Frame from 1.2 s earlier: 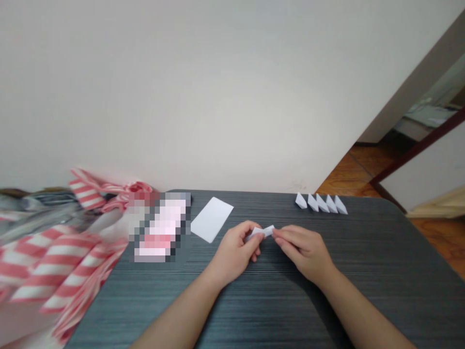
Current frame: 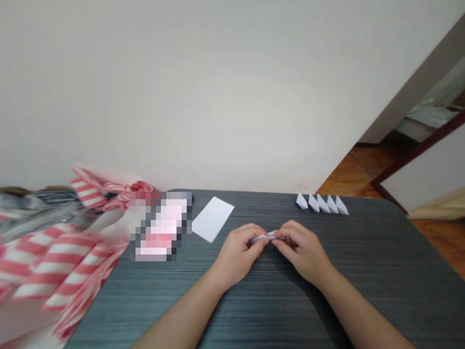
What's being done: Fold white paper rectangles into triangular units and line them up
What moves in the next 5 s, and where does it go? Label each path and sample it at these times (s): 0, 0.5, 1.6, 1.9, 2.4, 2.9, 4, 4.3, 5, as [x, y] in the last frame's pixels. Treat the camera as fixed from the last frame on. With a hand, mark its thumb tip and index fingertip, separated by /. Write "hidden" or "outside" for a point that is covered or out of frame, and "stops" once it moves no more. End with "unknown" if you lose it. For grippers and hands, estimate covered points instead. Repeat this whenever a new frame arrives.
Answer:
left hand: [268, 239]/[273, 247] [268, 240]/[273, 244] [267, 238]/[271, 241] [266, 237]/[270, 241] [268, 240]/[272, 243] [268, 240]/[273, 244] [266, 240]/[266, 237] [267, 241]/[267, 233] [269, 240]/[271, 253]
right hand: [276, 241]/[273, 241] [276, 238]/[271, 244] [276, 240]/[271, 240] [277, 241]/[275, 242] [278, 238]/[274, 244] [277, 240]/[272, 245] [274, 241]/[281, 251] [274, 240]/[276, 249] [274, 242]/[273, 250]

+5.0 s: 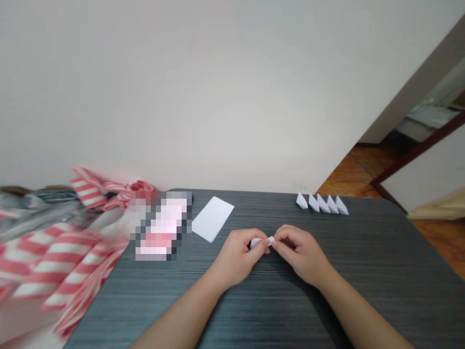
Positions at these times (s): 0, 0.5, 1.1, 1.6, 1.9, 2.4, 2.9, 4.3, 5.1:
folded white paper piece: [261, 241] [261, 241] [259, 243] [258, 243] [257, 243] [258, 243] [258, 243] [262, 241] [268, 257]
left hand: [268, 240]/[271, 253] [268, 241]/[271, 254] [265, 242]/[267, 257] [267, 240]/[267, 256] [266, 241]/[267, 255] [268, 243]/[269, 255] [268, 242]/[269, 254] [268, 239]/[270, 252] [267, 250]/[276, 251]
right hand: [274, 242]/[273, 250] [274, 240]/[274, 251] [275, 243]/[270, 249] [276, 243]/[270, 251] [276, 243]/[271, 251] [274, 244]/[275, 257] [273, 245]/[274, 257] [276, 241]/[277, 252] [273, 242]/[279, 259]

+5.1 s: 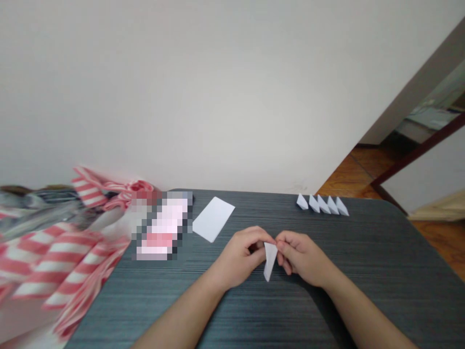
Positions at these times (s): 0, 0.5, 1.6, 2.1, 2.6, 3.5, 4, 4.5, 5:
folded white paper piece: [270, 258] [269, 235] [273, 234] [271, 236] [269, 236] [266, 239] [266, 238] [262, 232] [261, 232]
left hand: [268, 251]/[277, 251] [270, 244]/[273, 243] [268, 242]/[273, 235] [268, 240]/[269, 239] [266, 240]/[268, 241] [268, 242]/[273, 244] [268, 240]/[271, 245] [263, 234]/[265, 239] [264, 236]/[269, 236]
right hand: [274, 243]/[280, 259] [280, 237]/[279, 252] [286, 228]/[285, 237] [281, 235]/[280, 241] [281, 238]/[281, 239] [278, 240]/[275, 243] [277, 241]/[275, 244] [280, 239]/[272, 236] [278, 240]/[269, 235]

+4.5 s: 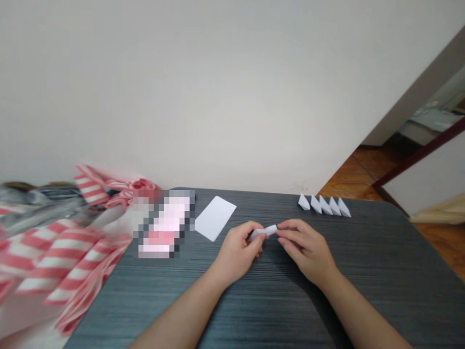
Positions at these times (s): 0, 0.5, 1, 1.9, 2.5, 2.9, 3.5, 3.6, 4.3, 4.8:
folded white paper piece: [265, 232] [264, 232] [268, 236] [268, 238] stops
left hand: [266, 234]/[268, 238] [267, 236]/[271, 236] [268, 239]/[274, 244] [270, 241]/[277, 247] [271, 244]/[278, 246] [271, 242]/[276, 248] stops
right hand: [283, 240]/[275, 236] [282, 240]/[272, 234] [280, 241]/[276, 239] [280, 238]/[275, 242] stops

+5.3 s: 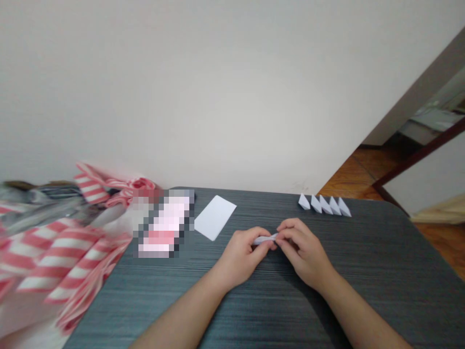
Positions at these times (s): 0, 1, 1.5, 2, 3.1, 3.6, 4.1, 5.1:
right hand: [281, 240]/[277, 245] [275, 243]/[276, 255] [278, 241]/[279, 251] [278, 242]/[279, 249] [280, 244]/[273, 251] [280, 246]/[274, 253] [279, 245]/[279, 258] [277, 246]/[278, 259]

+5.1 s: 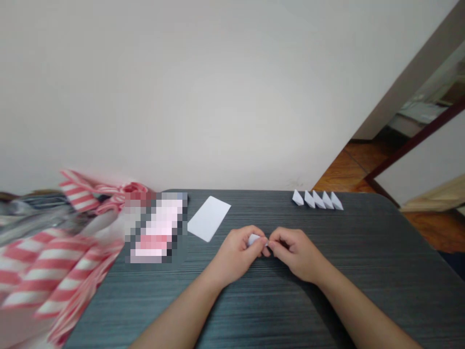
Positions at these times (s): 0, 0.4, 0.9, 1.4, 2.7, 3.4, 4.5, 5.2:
folded white paper piece: [255, 239] [255, 239] [258, 237] [268, 226] [268, 229] [264, 234] [266, 236] [268, 238]
left hand: [267, 241]/[268, 248] [266, 241]/[267, 250] [265, 236]/[268, 240] [258, 226]/[261, 236] [261, 230]/[263, 248] [262, 231]/[263, 237] [269, 243]/[269, 236] [269, 243]/[270, 233]
right hand: [269, 243]/[271, 255] [269, 244]/[270, 256] [272, 242]/[274, 252] [281, 231]/[282, 241] [281, 233]/[283, 245] [276, 235]/[275, 249] [276, 234]/[275, 243] [272, 239]/[270, 238]

